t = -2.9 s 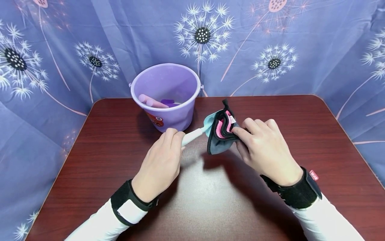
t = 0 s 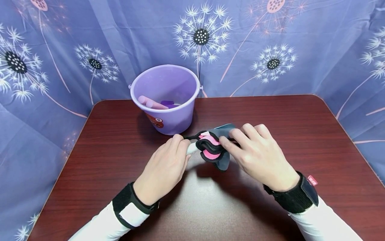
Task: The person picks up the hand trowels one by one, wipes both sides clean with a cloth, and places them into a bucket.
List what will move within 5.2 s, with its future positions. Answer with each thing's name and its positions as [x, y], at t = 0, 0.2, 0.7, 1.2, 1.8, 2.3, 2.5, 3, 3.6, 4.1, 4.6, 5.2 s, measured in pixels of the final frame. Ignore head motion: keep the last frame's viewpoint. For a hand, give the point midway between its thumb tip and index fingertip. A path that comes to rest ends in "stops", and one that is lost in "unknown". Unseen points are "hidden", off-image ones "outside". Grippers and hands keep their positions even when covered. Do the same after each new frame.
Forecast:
light blue hand trowel with white handle: [196, 147] [197, 146] [204, 142] [205, 137] [204, 134] [203, 133] [203, 133] [201, 136] [199, 135] [198, 128] [199, 128] [194, 142]
folded gray and pink cloth with black trim: [217, 145] [218, 144] [226, 137] [231, 130] [234, 127] [226, 132] [221, 135] [216, 140] [214, 145] [212, 145] [212, 147] [220, 139]
left hand: [190, 149] [191, 150] [190, 149] [187, 147] [186, 145] [185, 144] [186, 143] [187, 144] [187, 143] [185, 142] [187, 145] [192, 149]
right hand: [229, 139] [232, 137] [240, 129] [248, 123] [251, 121] [242, 131] [237, 134] [230, 141] [226, 144] [226, 144] [224, 146] [234, 134]

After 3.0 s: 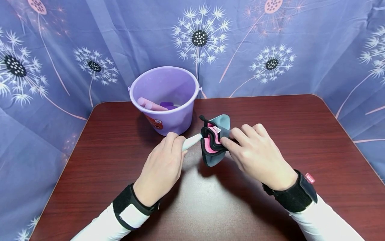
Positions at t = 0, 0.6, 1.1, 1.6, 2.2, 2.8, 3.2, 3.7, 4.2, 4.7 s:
light blue hand trowel with white handle: [200, 137] [199, 136] [197, 129] [198, 129] [193, 143] [204, 137] stops
folded gray and pink cloth with black trim: [215, 141] [213, 145] [211, 146] [211, 148] [219, 140] [230, 130] [235, 124] [240, 120] [240, 119] [231, 125]
left hand: [186, 145] [186, 144] [184, 143] [186, 146] [191, 150] stops
right hand: [229, 142] [226, 144] [225, 145] [223, 147] [233, 134] [247, 124] [253, 119] [256, 117] [256, 119] [247, 124]

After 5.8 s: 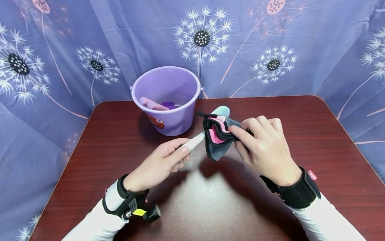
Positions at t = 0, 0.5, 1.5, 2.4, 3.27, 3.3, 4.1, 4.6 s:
folded gray and pink cloth with black trim: [221, 135] [223, 138] [237, 125] [240, 122] [228, 133] [227, 133] [218, 140] [217, 140]
right hand: [237, 131] [237, 130] [253, 119] [257, 119] [244, 130] [243, 131] [235, 136] [234, 136]

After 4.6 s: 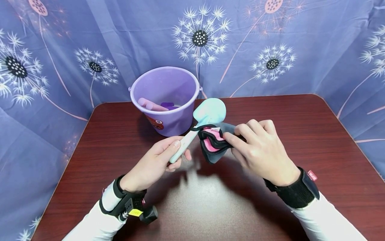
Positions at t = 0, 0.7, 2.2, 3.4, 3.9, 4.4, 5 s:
light blue hand trowel with white handle: [195, 131] [197, 129] [201, 135] [203, 137] [199, 143] [200, 143] [204, 138]
folded gray and pink cloth with black trim: [216, 141] [227, 134] [242, 125] [221, 145] [222, 142] [225, 138] [231, 133]
left hand: [187, 149] [187, 150] [190, 152] [194, 151] stops
right hand: [233, 136] [242, 127] [258, 123] [237, 140] [235, 136] [240, 132] [247, 124]

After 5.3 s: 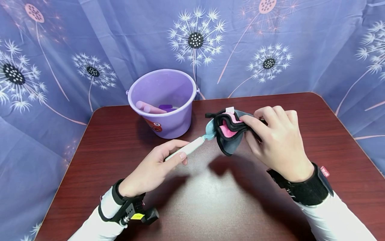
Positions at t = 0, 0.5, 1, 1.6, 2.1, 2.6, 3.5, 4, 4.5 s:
light blue hand trowel with white handle: [202, 139] [202, 138] [201, 136] [200, 136] [195, 132] [184, 120] [149, 88] [141, 92] [147, 97]
folded gray and pink cloth with black trim: [232, 129] [237, 124] [239, 121] [239, 122] [229, 130] [220, 138] stops
left hand: [192, 151] [191, 149] [190, 148] [190, 148] [186, 152] [174, 143] [140, 97] [135, 93] [142, 93]
right hand: [249, 122] [254, 118] [257, 117] [256, 118] [245, 126] [237, 131] stops

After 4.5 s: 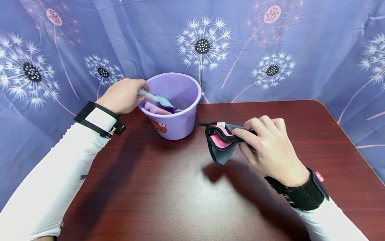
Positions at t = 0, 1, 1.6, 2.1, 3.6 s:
light blue hand trowel with white handle: [155, 98] [161, 103] [163, 105] stops
folded gray and pink cloth with black trim: [223, 141] [223, 141] [223, 141] [225, 136] [239, 127]
left hand: [149, 95] [154, 98] [155, 99] [152, 91] [174, 150]
right hand: [240, 135] [240, 135] [240, 134] [241, 132] [248, 123]

